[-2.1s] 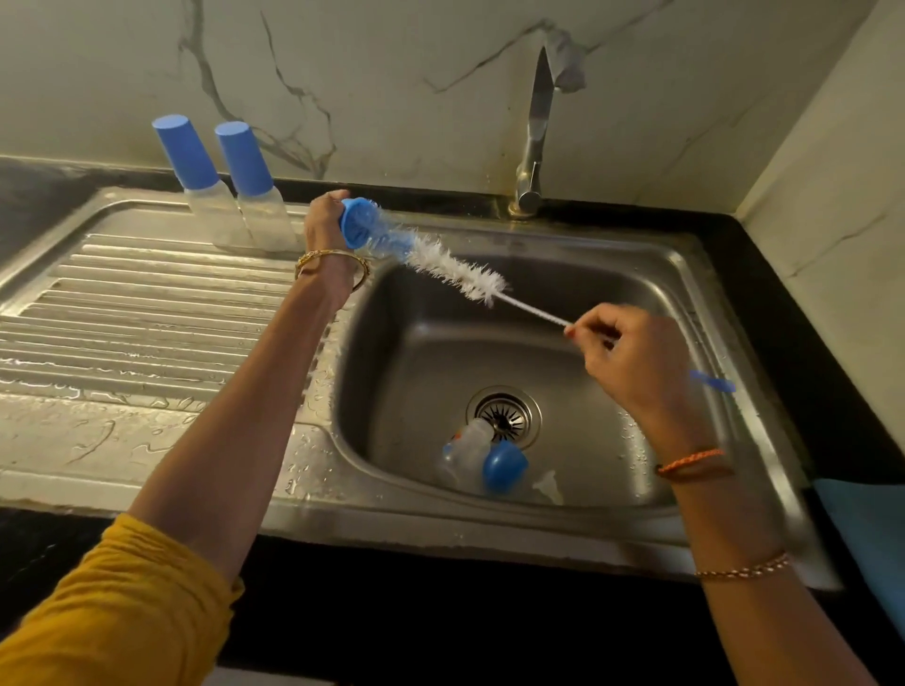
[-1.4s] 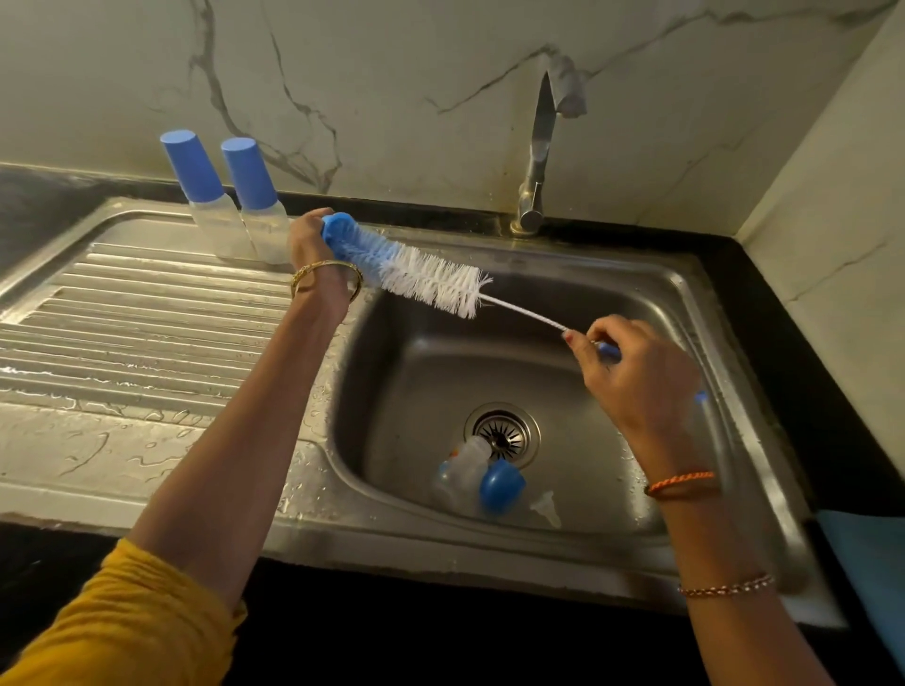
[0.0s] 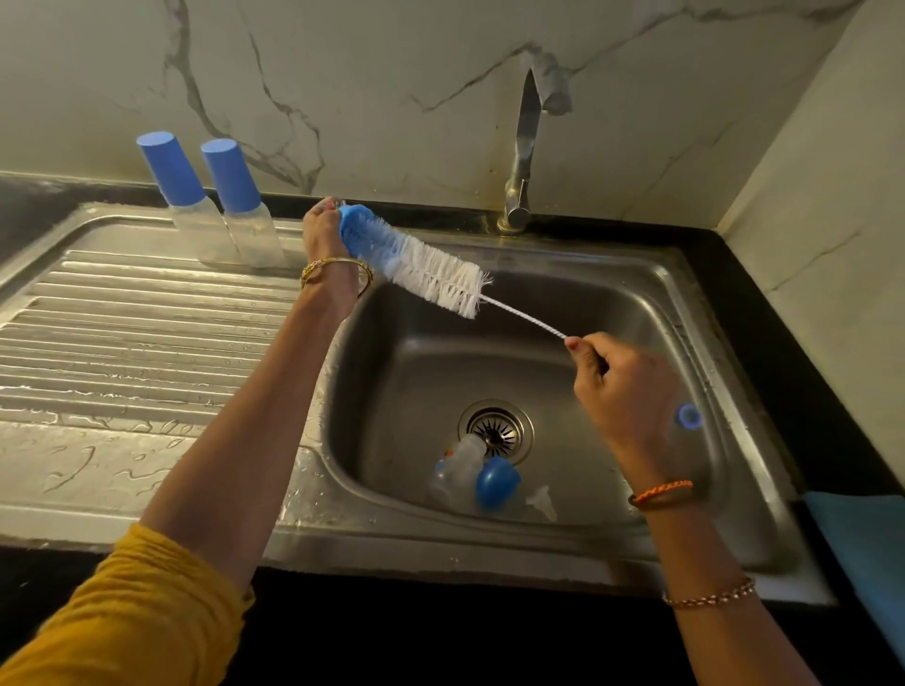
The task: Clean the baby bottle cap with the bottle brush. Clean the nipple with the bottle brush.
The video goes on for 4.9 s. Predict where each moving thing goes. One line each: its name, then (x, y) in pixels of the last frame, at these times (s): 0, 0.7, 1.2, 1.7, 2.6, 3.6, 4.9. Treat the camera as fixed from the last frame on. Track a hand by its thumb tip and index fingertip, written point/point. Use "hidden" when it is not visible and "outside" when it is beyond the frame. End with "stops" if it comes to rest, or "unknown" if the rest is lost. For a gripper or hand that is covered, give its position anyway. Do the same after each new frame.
blue and white bottle brush: (472, 294) (464, 333) (530, 328) (527, 326) (545, 365) (577, 356) (540, 314)
blue screw ring cap: (353, 226) (371, 220) (353, 253) (435, 379) (427, 444) (422, 437) (422, 437)
clear bottle nipple: (542, 502) (542, 502) (542, 502) (542, 502) (542, 502) (542, 502) (432, 297)
left hand: (337, 216)/(340, 217) (359, 212)/(353, 194) (339, 238)/(340, 242) (427, 346)/(422, 367) (449, 418)/(444, 429) (550, 494)/(541, 460) (447, 307)/(418, 276)
right hand: (572, 335)/(575, 361) (531, 390)/(549, 421) (602, 379)/(608, 411) (592, 364)/(593, 388) (606, 392)/(617, 422) (658, 400)/(678, 432) (611, 369)/(614, 395)

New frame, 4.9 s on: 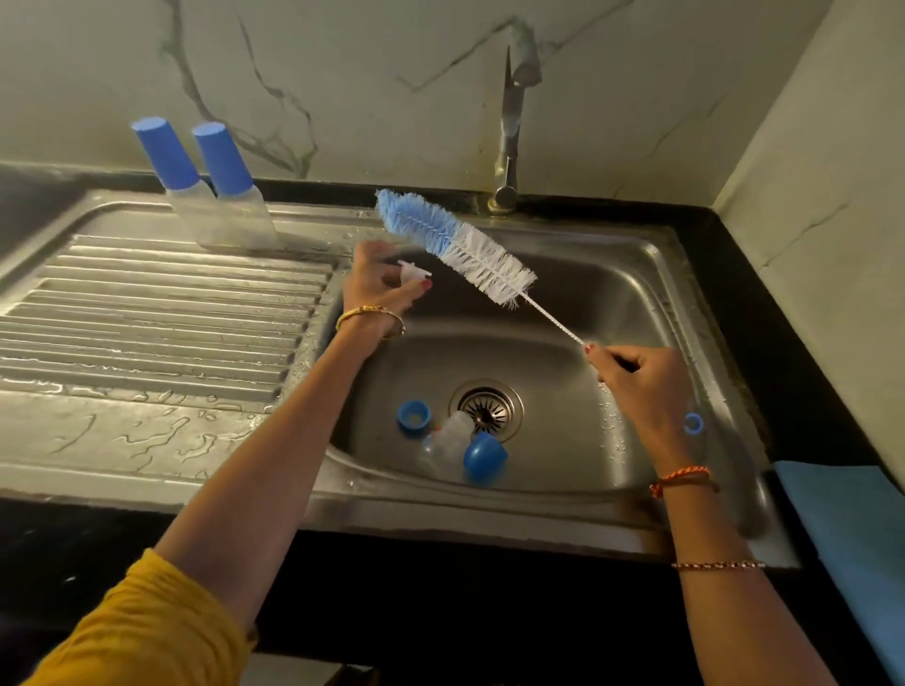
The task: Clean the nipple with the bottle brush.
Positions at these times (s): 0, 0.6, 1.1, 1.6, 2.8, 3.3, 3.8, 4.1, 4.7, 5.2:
blue and white bottle brush: (518, 289) (507, 301) (479, 325) (532, 310) (567, 350) (556, 294) (542, 284) (527, 296) (514, 297) (462, 317)
clear bottle nipple: (412, 273) (349, 227) (368, 268) (464, 332) hidden (419, 243) (353, 224) (364, 205) (371, 202) (357, 164)
left hand: (428, 283)/(399, 253) (352, 245)/(347, 224) (375, 209)/(374, 201) (370, 261)/(363, 251) (484, 409)/(471, 389) (440, 244)/(412, 225) (367, 231)/(353, 207) (368, 207)/(370, 199) (368, 186)/(386, 203) (354, 155)/(365, 148)
right hand: (586, 341)/(591, 368) (582, 346)/(584, 359) (566, 348)/(576, 374) (608, 344)/(622, 367) (635, 372)/(650, 403) (620, 350)/(625, 375) (607, 342)/(608, 356) (597, 350)/(597, 356) (592, 344)/(597, 365) (522, 383)/(544, 408)

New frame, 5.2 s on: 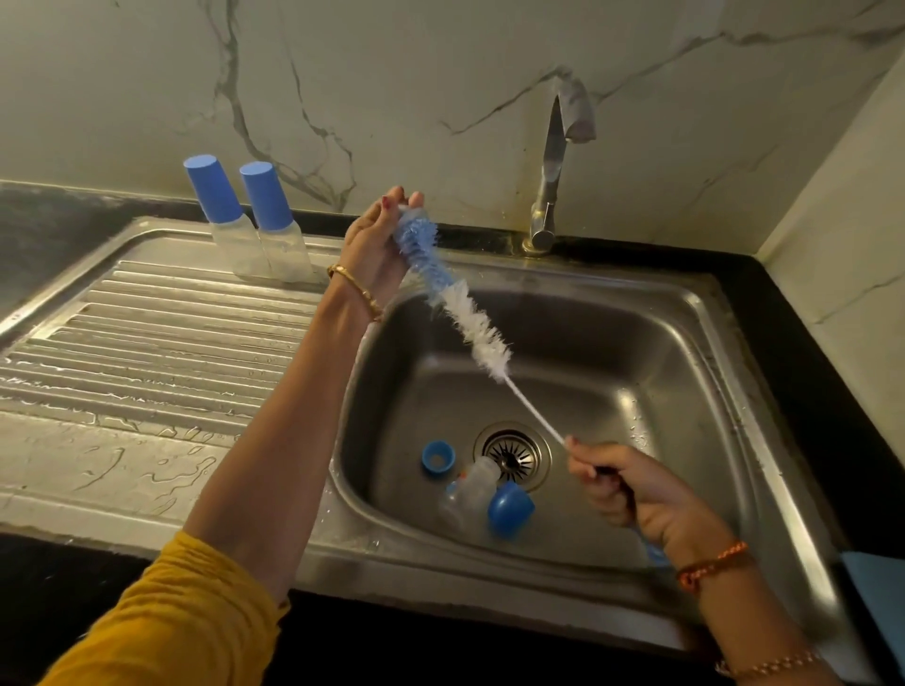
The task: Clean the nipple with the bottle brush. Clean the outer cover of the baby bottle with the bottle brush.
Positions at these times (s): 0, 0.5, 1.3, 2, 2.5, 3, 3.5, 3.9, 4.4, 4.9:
blue and white bottle brush: (499, 369) (539, 338) (540, 339) (528, 364) (541, 362) (574, 332) (559, 371) (564, 385) (568, 380) (580, 377)
clear bottle nipple: (404, 215) (411, 243) (413, 248) (391, 241) (416, 254) (411, 283) (466, 411) hidden hidden hidden
left hand: (398, 202)/(411, 197) (403, 231)/(409, 232) (407, 239)/(418, 226) (400, 232)/(405, 216) (408, 241)/(416, 229) (397, 267)/(402, 267) (468, 399)/(462, 395) (468, 421)/(464, 413) (509, 422)/(502, 401) (531, 514)/(520, 458)
right hand: (559, 441)/(586, 474) (632, 393)/(652, 430) (625, 394)/(623, 424) (595, 424)/(625, 463) (608, 421)/(633, 462) (656, 387)/(676, 442) (643, 399)/(659, 430) (647, 404)/(663, 423) (650, 402)/(667, 426) (663, 401)/(674, 417)

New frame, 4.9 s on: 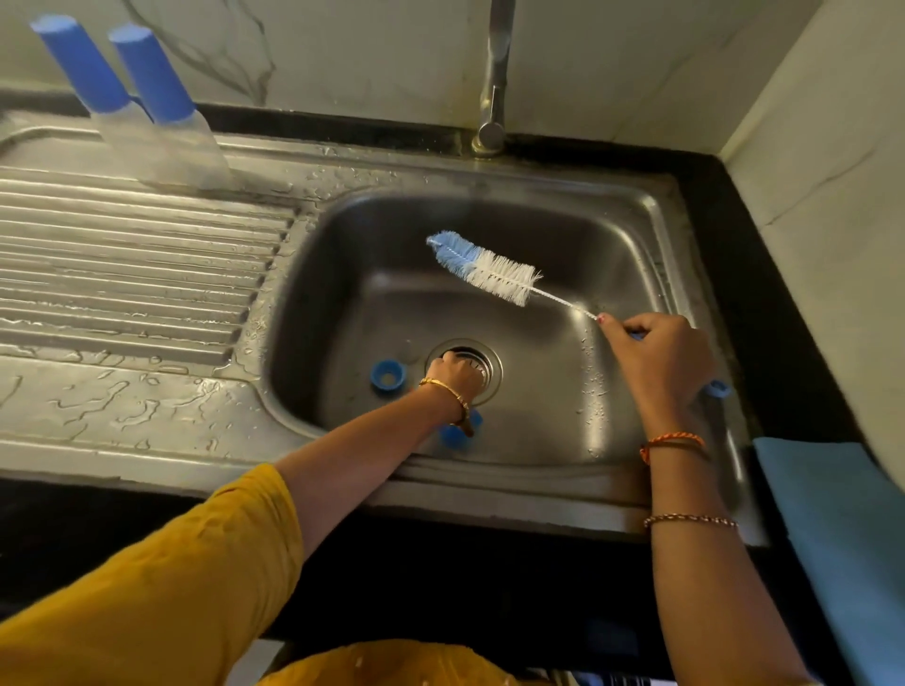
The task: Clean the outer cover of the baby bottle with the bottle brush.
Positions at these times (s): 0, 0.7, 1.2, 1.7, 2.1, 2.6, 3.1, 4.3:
blue and white bottle brush: (525, 286) (532, 244) (515, 253) (482, 261) (463, 268) (461, 236) (467, 223) (466, 234)
blue dome bottle cover: (458, 429) (445, 271) (347, 176) (361, 194) (332, 169) (325, 150) (318, 144) (307, 137)
left hand: (479, 424)/(470, 373) (451, 269)/(432, 260) (328, 154)/(323, 177) (354, 159)/(352, 156) (329, 138)/(325, 146) (331, 127)/(317, 117) (319, 116)/(308, 109) (317, 111)/(300, 102)
right hand: (606, 306)/(617, 323) (610, 293)/(616, 315) (600, 294)/(612, 317) (565, 306)/(572, 337) (535, 346)/(543, 327) (586, 300)/(570, 316) (591, 290)/(596, 292) (576, 308)/(570, 337)

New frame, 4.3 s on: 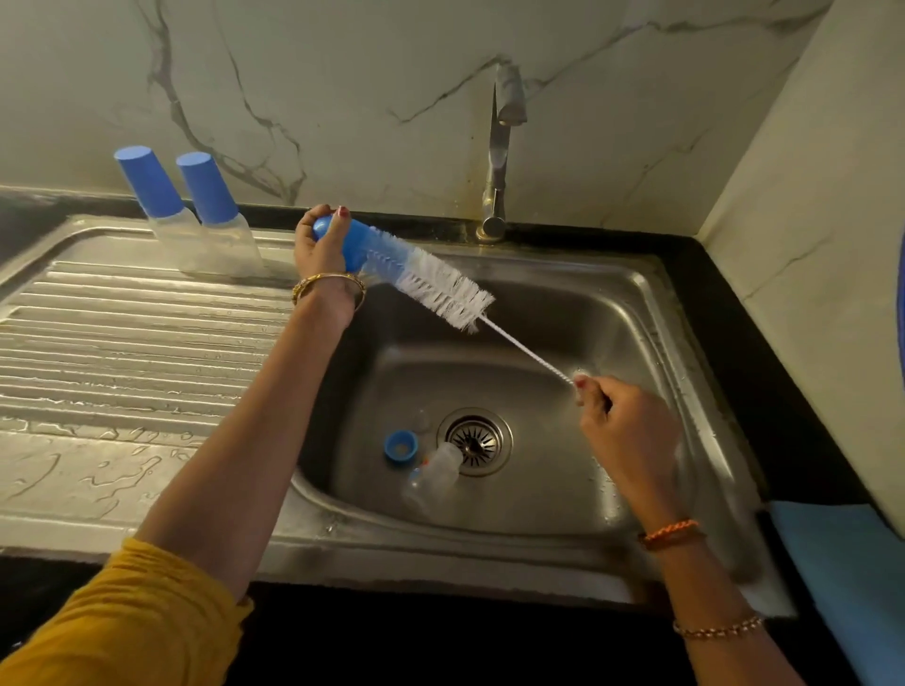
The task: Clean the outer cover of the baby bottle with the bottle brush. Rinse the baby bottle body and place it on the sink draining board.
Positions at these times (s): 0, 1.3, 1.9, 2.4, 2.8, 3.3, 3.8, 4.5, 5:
blue and white bottle brush: (475, 311) (720, 311) stops
blue dome bottle cover: (346, 242) (560, 477) (554, 504) (466, 432) stops
small clear baby bottle body: (434, 478) (434, 478) (434, 478) (434, 487) (434, 493) (464, 314) (469, 290) (471, 292) (495, 273)
chrome tap handle: (492, 219) (492, 219) (492, 219) (492, 219) (492, 219) (492, 219) (490, 213) (488, 186) (488, 186)
left hand: (348, 216)/(334, 209) (584, 478)/(533, 457) (574, 483)/(533, 472) (472, 459)/(448, 415) (459, 486)/(441, 442) (481, 331)/(454, 293) (486, 305)/(456, 267) (481, 279)/(470, 286) (481, 256)/(478, 264)
right hand: (581, 378)/(577, 405) (771, 390)/(779, 379) (753, 374)/(761, 359) (653, 359)/(652, 336) (534, 303)/(528, 300) (510, 215)/(488, 246) (488, 210)/(482, 219) (501, 260)/(483, 271) (505, 263)/(498, 267)

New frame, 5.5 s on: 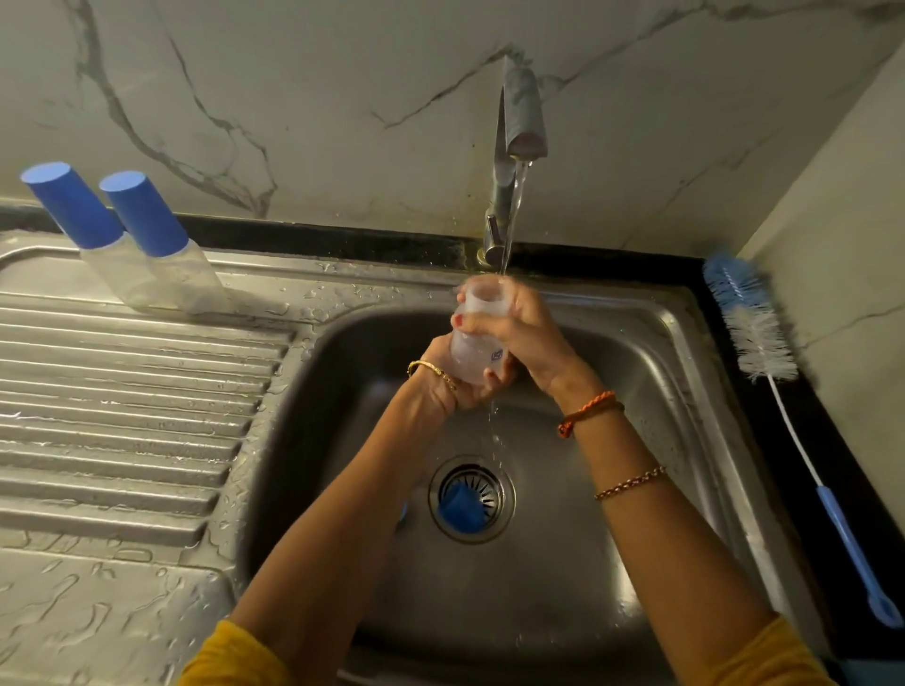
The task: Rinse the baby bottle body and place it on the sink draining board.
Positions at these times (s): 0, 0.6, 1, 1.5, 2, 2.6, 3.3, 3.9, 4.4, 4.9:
small clear baby bottle body: (479, 337) (486, 325) (510, 295) (488, 331) (492, 318) (507, 316) (469, 314) (481, 300) (495, 335) (484, 315)
left hand: (473, 327)/(503, 344) (478, 309)/(508, 323) (444, 336)/(470, 354) (440, 336)/(475, 354) (437, 340)/(473, 358) (524, 306)/(499, 280) (456, 313)/(486, 330) (451, 285)/(501, 300) (444, 328)/(483, 351) (446, 335)/(483, 350)
right hand: (447, 317)/(457, 293) (455, 316)/(484, 277) (477, 279)/(511, 264) (465, 287)/(497, 281) (472, 281)/(503, 277) (533, 284)/(509, 305) (450, 265)/(458, 258) (465, 295)/(499, 264) (482, 303)/(509, 280) (473, 284)/(501, 263)

